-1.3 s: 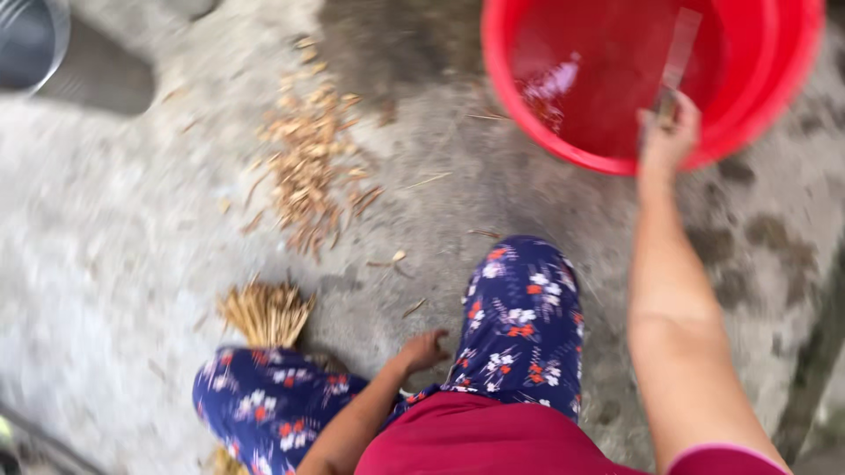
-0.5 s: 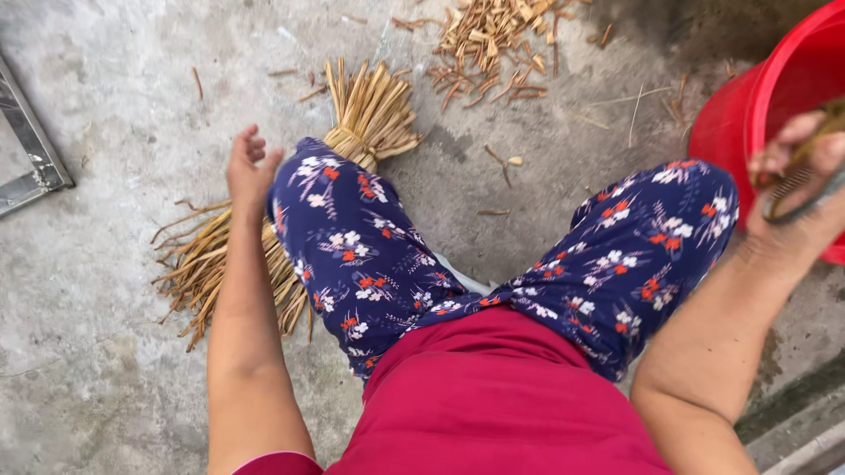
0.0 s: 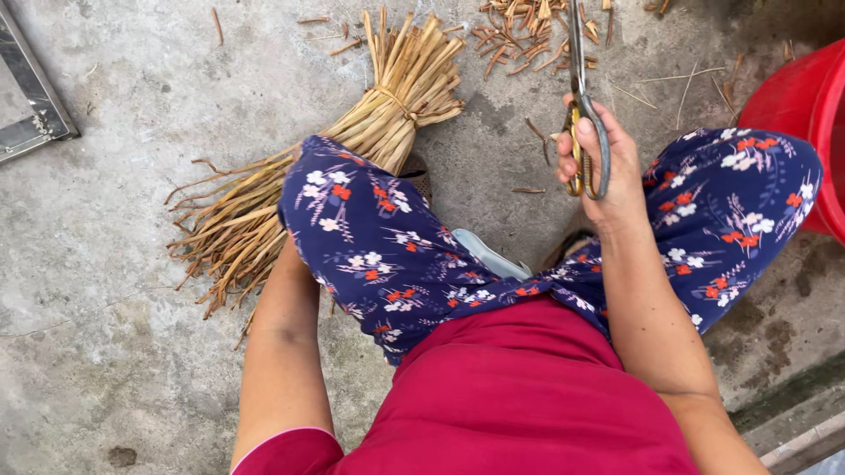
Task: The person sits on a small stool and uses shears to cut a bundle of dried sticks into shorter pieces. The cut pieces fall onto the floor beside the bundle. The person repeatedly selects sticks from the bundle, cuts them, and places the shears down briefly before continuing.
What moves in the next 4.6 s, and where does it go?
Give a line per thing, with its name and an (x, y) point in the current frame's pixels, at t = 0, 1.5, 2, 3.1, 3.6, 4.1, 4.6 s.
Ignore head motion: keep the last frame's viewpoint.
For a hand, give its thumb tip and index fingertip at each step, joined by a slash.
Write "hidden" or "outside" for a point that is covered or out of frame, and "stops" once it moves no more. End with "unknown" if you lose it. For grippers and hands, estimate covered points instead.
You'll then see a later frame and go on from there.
metal shears: (581, 106) (462, 153) (438, 129) (471, 88) (501, 114) (505, 113) (525, 107)
large bundle of dried stalks: (310, 165) (333, 150) (291, 134) (363, 44) (453, 81) (451, 94) (479, 87)
left hand: (354, 171)/(324, 137) (382, 176)/(353, 134) (330, 181)/(282, 144) (380, 24)/outside (480, 61)/outside (449, 81)/(423, 2) (480, 123)/(453, 63)
right hand: (581, 123)/(570, 101) (460, 154)/(467, 143) (436, 136)/(440, 114) (453, 100)/(456, 80) (493, 104)/(452, 82) (502, 83)/(461, 70) (522, 55)/(491, 41)

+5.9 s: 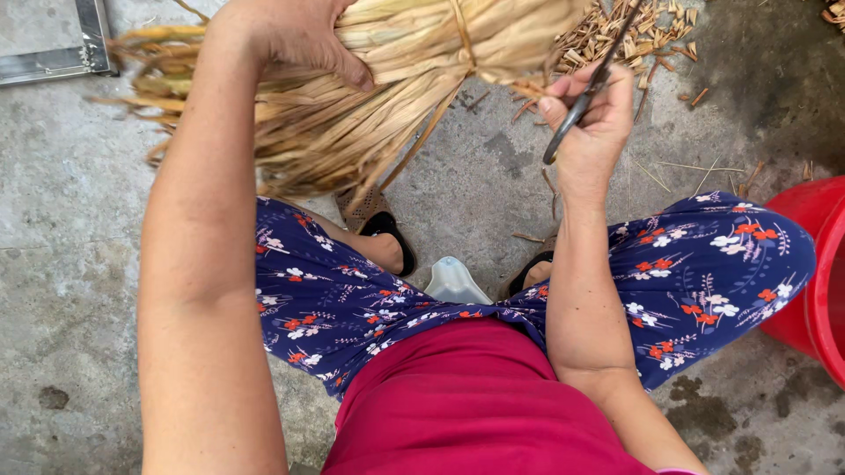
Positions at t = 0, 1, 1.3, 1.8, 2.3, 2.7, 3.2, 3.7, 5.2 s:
metal shears: (594, 86) (521, 160) (498, 168) (498, 179) (501, 173) (512, 171) (538, 162) (566, 140) (679, 87)
large bundle of dried stalks: (363, 86) (386, 120) stops
left hand: (368, 93)/(379, 41) (498, 137)/(497, 131) (485, 154)/(466, 142) (449, 96)/(461, 109) (415, 61)/(418, 78) (477, 154)/(485, 138) (438, 137)/(446, 106) (461, 133)/(468, 107) (551, 120)/(550, 126)
right hand: (544, 96)/(586, 76) (504, 175)/(517, 162) (483, 189)/(497, 176) (489, 203)/(503, 189) (491, 192)/(505, 177) (495, 178)/(514, 180) (523, 170)/(542, 166) (550, 146)/(551, 146) (626, 107)/(642, 77)

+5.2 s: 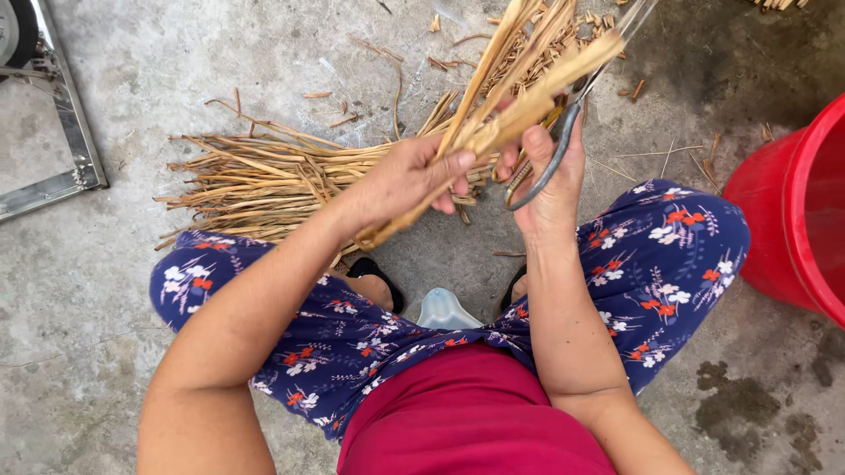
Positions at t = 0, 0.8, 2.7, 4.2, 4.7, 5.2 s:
metal shears: (576, 100) (548, 112) (598, 121) (394, 157) (430, 184) (439, 130)
large bundle of dried stalks: (310, 178) (310, 178) (310, 178) (334, 194) (345, 191) (384, 128)
handful of dried stalks: (482, 139) (488, 146) (293, 151) hidden hidden hidden
left hand: (466, 155)/(475, 158) (479, 194)/(479, 170) (394, 109)/(383, 96) (401, 193)/(410, 201) (402, 205)/(417, 207) (391, 135)/(391, 137)
right hand: (529, 130)/(543, 97) (502, 142)/(528, 100) (586, 113)/(586, 99) (386, 176)/(393, 151) (404, 188)/(421, 174) (414, 119)/(421, 119)

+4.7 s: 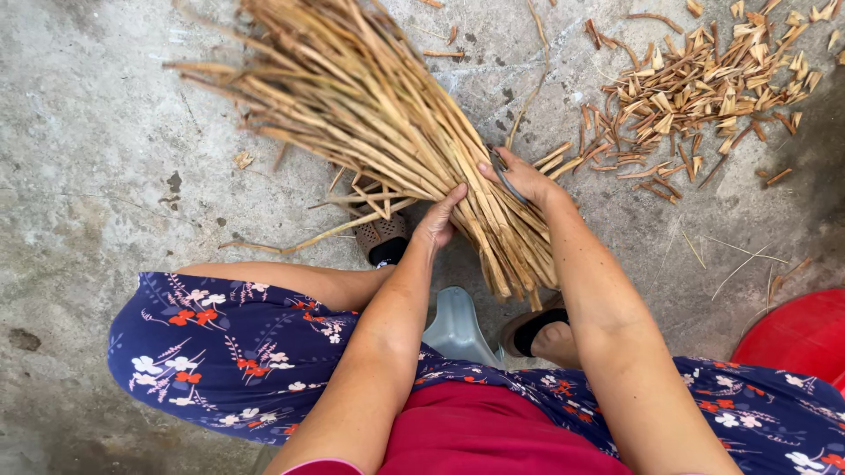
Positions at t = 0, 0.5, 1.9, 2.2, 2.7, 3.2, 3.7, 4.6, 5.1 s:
metal shears: (502, 169) (559, 134) (522, 271) (535, 270) (543, 258) (553, 264) (598, 256) (536, 267) (558, 272)
large bundle of dried stalks: (403, 132) (499, 103) (411, 167) stops
handful of dried stalks: hidden hidden hidden hidden hidden hidden (490, 186) (473, 191) (485, 202)
left hand: (463, 184)/(471, 179) (505, 121)/(490, 99) (490, 176)/(492, 143) (481, 153)/(481, 141) (466, 169)/(482, 156) (484, 205)/(495, 155) (510, 202)/(506, 198) (497, 202)/(495, 198) (512, 205)/(510, 210)
right hand: (474, 165)/(494, 146) (541, 110)/(542, 104) (508, 299)/(526, 293) (522, 290)/(537, 280) (528, 267)/(538, 267) (537, 273)/(546, 275) (579, 260)/(582, 251) (523, 282)/(522, 270) (536, 286)/(543, 274)

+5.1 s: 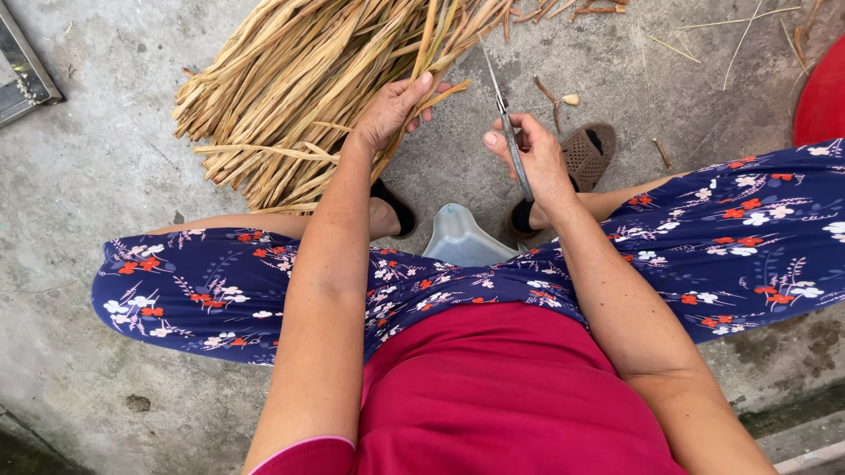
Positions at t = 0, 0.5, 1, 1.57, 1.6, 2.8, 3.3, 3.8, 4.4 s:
metal shears: (504, 116) (499, 110) (509, 108) (504, 108) (504, 106) (559, 94) (570, 83) (504, 121) (568, 74)
handful of dried stalks: (412, 92) (420, 99) (417, 98) (421, 100) (420, 101) (415, 97) (410, 95) (394, 94) (404, 85)
left hand: (432, 77)/(445, 92) (437, 82)/(454, 100) (436, 86)/(443, 103) (436, 93)/(437, 115) (435, 92)/(437, 115) (426, 86)/(429, 105) (418, 84)/(422, 105) (398, 80)/(403, 103) (424, 81)/(424, 100)
right hand: (485, 137)/(497, 131) (484, 129)/(492, 127) (490, 130)/(499, 130) (488, 127)/(499, 126) (488, 128)/(498, 127) (547, 91)/(537, 108) (547, 87)/(542, 102) (499, 119)/(487, 139) (541, 88)/(541, 94)

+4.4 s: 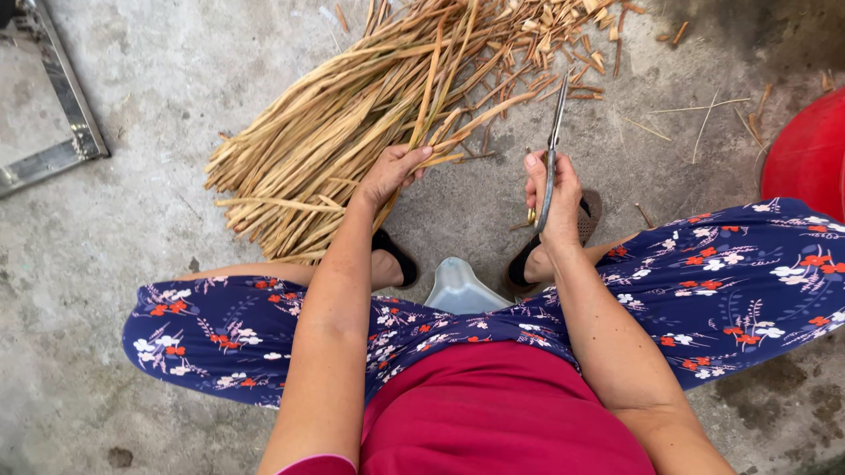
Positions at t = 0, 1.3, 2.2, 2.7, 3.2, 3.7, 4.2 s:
metal shears: (552, 148) (519, 153) (542, 137) (596, 131) (567, 133) (586, 130) (467, 203)
handful of dried stalks: (412, 153) (423, 161) (433, 184) (408, 160) (406, 161) (432, 192) (417, 209)
left hand: (430, 150)/(429, 165) (442, 166)/(437, 160) (435, 194)/(454, 169) (416, 154)/(422, 159) (414, 155)/(419, 166) (453, 198)/(454, 197) (433, 163)/(423, 145)
right hand: (529, 158)/(530, 163) (498, 162)/(509, 159) (521, 154)/(532, 147) (580, 122)/(575, 137) (546, 131)/(548, 138) (568, 124)/(567, 126) (467, 223)/(475, 199)

